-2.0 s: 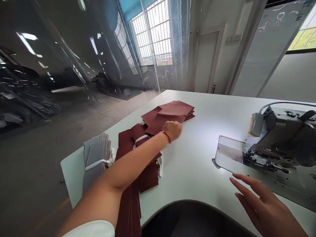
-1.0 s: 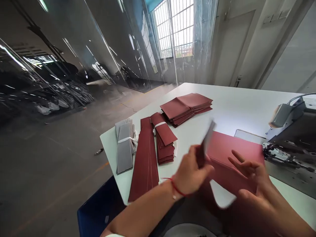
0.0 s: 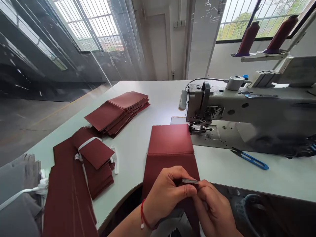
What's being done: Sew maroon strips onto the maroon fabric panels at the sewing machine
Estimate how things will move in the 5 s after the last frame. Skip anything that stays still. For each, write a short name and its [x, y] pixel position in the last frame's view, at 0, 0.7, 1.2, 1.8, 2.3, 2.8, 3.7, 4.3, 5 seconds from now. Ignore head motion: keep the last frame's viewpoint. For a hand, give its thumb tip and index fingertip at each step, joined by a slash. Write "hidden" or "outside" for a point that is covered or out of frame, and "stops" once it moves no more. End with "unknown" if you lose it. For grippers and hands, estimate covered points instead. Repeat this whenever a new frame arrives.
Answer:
long maroon strip with gray backing: [190, 204] [183, 170] [182, 161] [177, 162] [181, 164] [183, 163] [185, 162] [185, 162] [186, 159]
left hand: [200, 190]/[197, 190] [186, 134]/[182, 140] [182, 131]/[181, 134] [182, 133]/[183, 132] [188, 134]/[188, 133] [188, 134]/[189, 133] [189, 136]/[188, 134] [189, 136]/[190, 135] [189, 133]/[188, 137]
right hand: [195, 196]/[197, 206] [185, 150]/[186, 151] [185, 136]/[184, 136] [188, 148]/[185, 150] [195, 155]/[189, 157] [196, 157]/[193, 161] [196, 156]/[193, 162] [196, 155]/[192, 160] [197, 154]/[192, 160]

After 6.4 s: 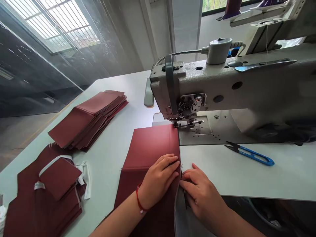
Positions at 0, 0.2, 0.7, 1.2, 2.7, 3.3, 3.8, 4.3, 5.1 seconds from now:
maroon fabric panel: [150, 172] [150, 171] [152, 168] [150, 170] [152, 155] [152, 148] [154, 148] [156, 150] [161, 148]
long maroon strip with gray backing: [175, 178] [176, 176] [177, 172] [176, 170] [175, 158] [174, 153] [176, 156] [176, 151] [177, 148]
left hand: [175, 170]/[181, 163] [175, 170]/[181, 163] [177, 169]/[182, 163] [177, 170]/[177, 161] [174, 149]/[175, 140] [174, 141]/[174, 134] [176, 140]/[174, 134] [177, 143]/[176, 137] [177, 142]/[176, 138]
right hand: [191, 187]/[179, 188] [191, 185]/[178, 186] [194, 186]/[179, 184] [188, 179]/[175, 173] [187, 159]/[176, 154] [185, 153]/[175, 148] [183, 152]/[176, 146] [185, 157]/[174, 150] unknown

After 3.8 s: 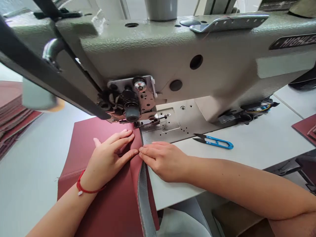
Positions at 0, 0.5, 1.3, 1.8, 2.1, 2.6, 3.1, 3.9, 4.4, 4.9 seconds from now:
maroon fabric panel: [101, 172] [111, 168] [120, 161] [118, 160] [102, 172] [101, 168] [101, 160] [100, 152] [101, 156] [101, 152]
long maroon strip with gray backing: [139, 170] [139, 164] [140, 158] [139, 157] [136, 162] [137, 163] [137, 154] [134, 147] [135, 148] [135, 145]
left hand: [137, 148]/[136, 140] [138, 153]/[137, 144] [138, 151]/[138, 144] [138, 151]/[138, 142] [136, 152]/[135, 136] [135, 149]/[135, 134] [136, 141]/[134, 128] [141, 163]/[140, 154] [137, 189]/[142, 168] [139, 150]/[138, 141]
right hand: [148, 162]/[139, 156] [152, 168]/[135, 164] unknown

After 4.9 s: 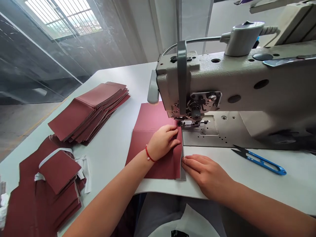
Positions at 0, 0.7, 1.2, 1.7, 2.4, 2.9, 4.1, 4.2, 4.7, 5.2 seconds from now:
maroon fabric panel: [156, 134] [155, 130] [155, 131] [154, 130] [154, 131] [154, 131] [154, 113] [153, 110] [152, 107] [152, 105]
long maroon strip with gray backing: [178, 136] [175, 131] [176, 134] [175, 133] [175, 132] [175, 131] [175, 118] [174, 117] [174, 117] [170, 112]
left hand: [179, 141]/[179, 133] [179, 136]/[179, 129] [174, 169]/[179, 153] [175, 169]/[179, 168] [174, 178]/[180, 174] [177, 152]/[181, 137] [175, 137]/[177, 130] [176, 132]/[178, 128] [175, 123]/[176, 123] [174, 120]/[174, 117]
right hand: [192, 172]/[180, 165] [188, 164]/[177, 162] [190, 164]/[178, 160] [187, 176]/[181, 176] [186, 181]/[177, 174] [186, 182]/[177, 172] [184, 146]/[176, 140] [183, 142]/[176, 136] [184, 138]/[180, 129] [184, 138]/[181, 132]

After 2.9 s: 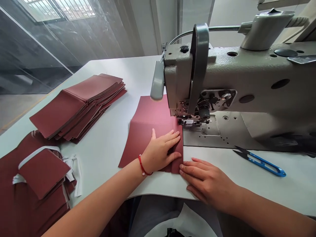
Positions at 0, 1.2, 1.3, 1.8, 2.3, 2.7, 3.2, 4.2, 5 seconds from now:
maroon fabric panel: [155, 130] [155, 111] [154, 107] [153, 104] [153, 101] [152, 102] [146, 98] [147, 169] [151, 163]
long maroon strip with gray backing: [178, 131] [178, 117] [177, 115] [176, 116] [171, 111] [168, 107] [164, 103] [174, 168] [177, 161]
left hand: [179, 153]/[183, 138] [177, 137]/[179, 130] [178, 132]/[180, 128] [177, 122]/[178, 122] [176, 119]/[176, 116] [176, 120]/[177, 115] [168, 110]/[168, 107] [175, 146]/[175, 130] [178, 147]/[178, 131]
right hand: [188, 185]/[179, 174] [186, 147]/[178, 140] [186, 143]/[178, 136] [186, 138]/[181, 128] [186, 138]/[183, 132] [186, 138]/[182, 131] [189, 140]/[184, 138] [185, 154]/[177, 144] [186, 154]/[179, 143]

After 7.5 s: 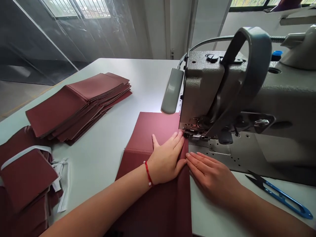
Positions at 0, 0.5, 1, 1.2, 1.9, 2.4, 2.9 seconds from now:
maroon fabric panel: [156, 158] [158, 150] [160, 142] [160, 137] [161, 129] [160, 123] [162, 117]
long maroon strip with gray backing: [184, 165] [183, 157] [184, 146] [184, 142] [184, 135] [184, 131] [184, 125]
left hand: [185, 159]/[186, 140] [185, 155]/[187, 137] [182, 155]/[186, 139] [183, 151]/[186, 137] [181, 155]/[184, 142] [181, 154]/[184, 143] [182, 145]/[183, 138]
right hand: [199, 173]/[186, 163] [198, 176]/[185, 165] [200, 183]/[185, 172] [201, 184]/[185, 172] [200, 184]/[185, 172] [191, 172]/[184, 161] [191, 166]/[185, 155]

